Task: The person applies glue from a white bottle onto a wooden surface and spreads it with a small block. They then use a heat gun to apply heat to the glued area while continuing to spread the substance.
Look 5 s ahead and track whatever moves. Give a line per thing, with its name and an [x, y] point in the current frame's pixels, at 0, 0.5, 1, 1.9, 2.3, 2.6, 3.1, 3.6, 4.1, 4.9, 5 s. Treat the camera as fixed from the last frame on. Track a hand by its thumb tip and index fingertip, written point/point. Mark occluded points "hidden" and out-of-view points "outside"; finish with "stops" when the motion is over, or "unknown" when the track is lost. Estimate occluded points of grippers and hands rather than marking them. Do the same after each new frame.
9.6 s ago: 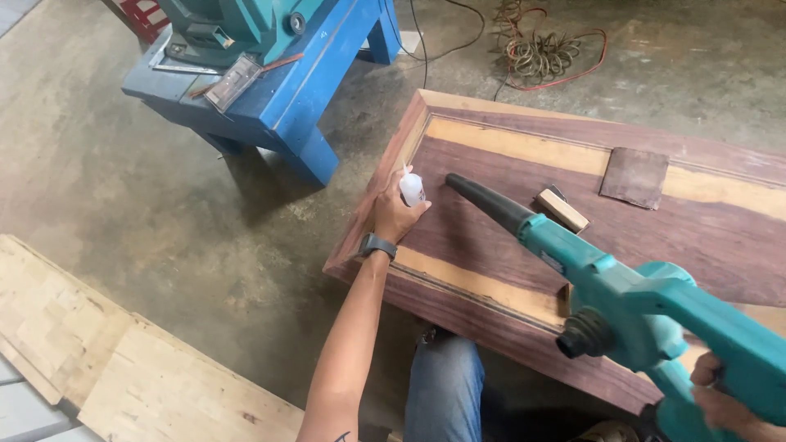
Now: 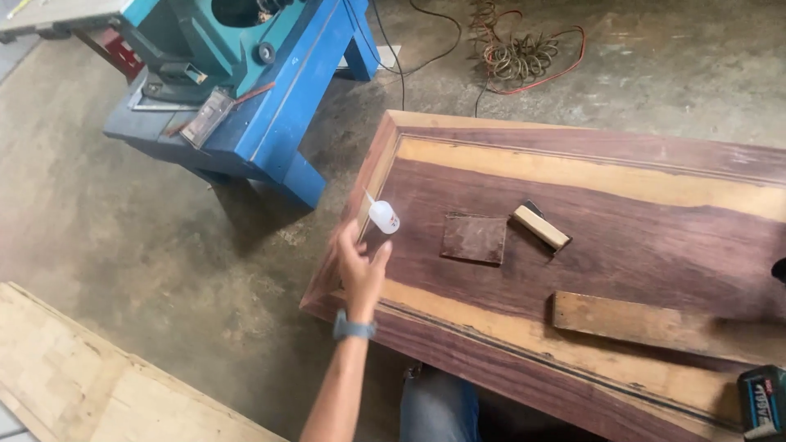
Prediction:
white glue bottle: [383, 216] [384, 166] [383, 156] [377, 157] [379, 157] stops
left hand: [392, 245]/[361, 227] [397, 177]/[380, 145] [399, 166]/[385, 140] [394, 169]/[380, 145] [396, 167]/[383, 143] [398, 167]/[386, 143] stops

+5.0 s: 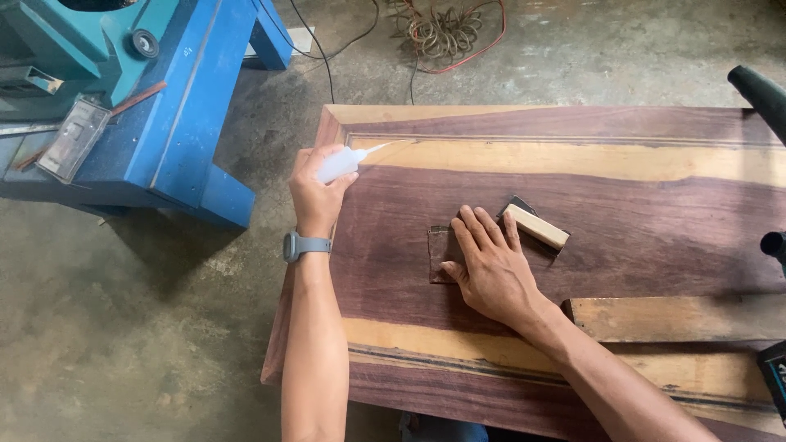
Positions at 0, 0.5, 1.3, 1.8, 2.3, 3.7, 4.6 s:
brown sandpaper square: [457, 254] [455, 254] [456, 254] [455, 255] [456, 255] [444, 190] [422, 137]
left hand: [358, 174]/[342, 147] [357, 174]/[342, 147] [357, 173]/[342, 147] [357, 174]/[342, 147] [357, 174]/[342, 148] [353, 163]/[323, 141] [308, 173]/[313, 179]
right hand: [442, 265]/[454, 223] [441, 264]/[455, 224] [441, 265]/[455, 224] [441, 265]/[455, 224] [441, 265]/[455, 224] [444, 189]/[419, 177] [423, 150]/[403, 142]

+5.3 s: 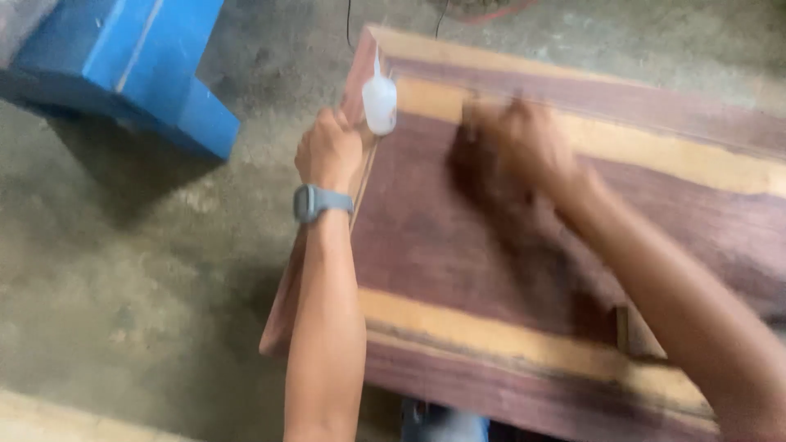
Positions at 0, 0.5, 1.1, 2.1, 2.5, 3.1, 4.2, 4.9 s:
brown sandpaper square: [491, 122] [480, 92] [483, 140] [481, 117] [481, 128] [477, 79] [489, 139] [481, 146]
right hand: [498, 131]/[466, 119] [503, 112]/[462, 92] [495, 146]/[470, 127] [494, 130]/[464, 109] [480, 142]/[460, 121] [486, 106]/[479, 101] [504, 141]/[473, 128] [491, 157]/[457, 137]

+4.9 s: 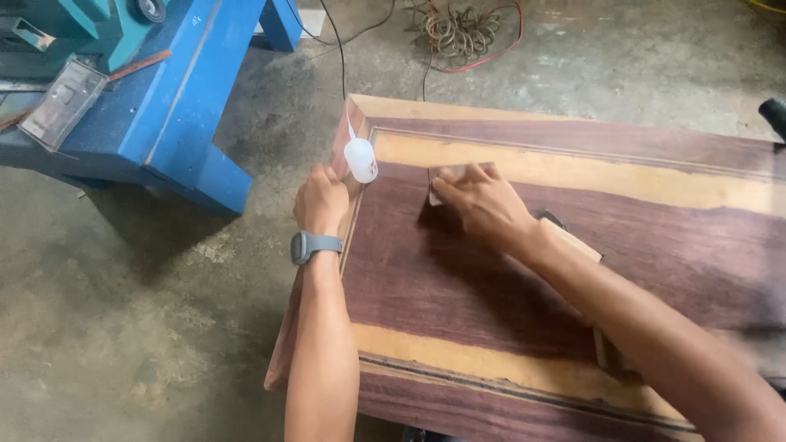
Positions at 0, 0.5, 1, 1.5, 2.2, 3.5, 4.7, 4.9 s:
brown sandpaper square: [457, 183] [458, 166] [451, 136] [451, 170] [446, 133] [436, 133] [445, 168] [470, 266]
left hand: [327, 171]/[327, 175] [327, 171]/[324, 172] [326, 171]/[322, 171] [327, 169]/[327, 172] [328, 173]/[328, 176] [325, 170]/[330, 177] [324, 169]/[331, 177] [310, 170]/[313, 173]
right hand: [467, 192]/[434, 177] [460, 172]/[437, 166] [463, 152]/[431, 141] [462, 179]/[432, 162] [448, 158]/[428, 139] [439, 153]/[418, 141] [452, 176]/[428, 165] [468, 267]/[452, 265]

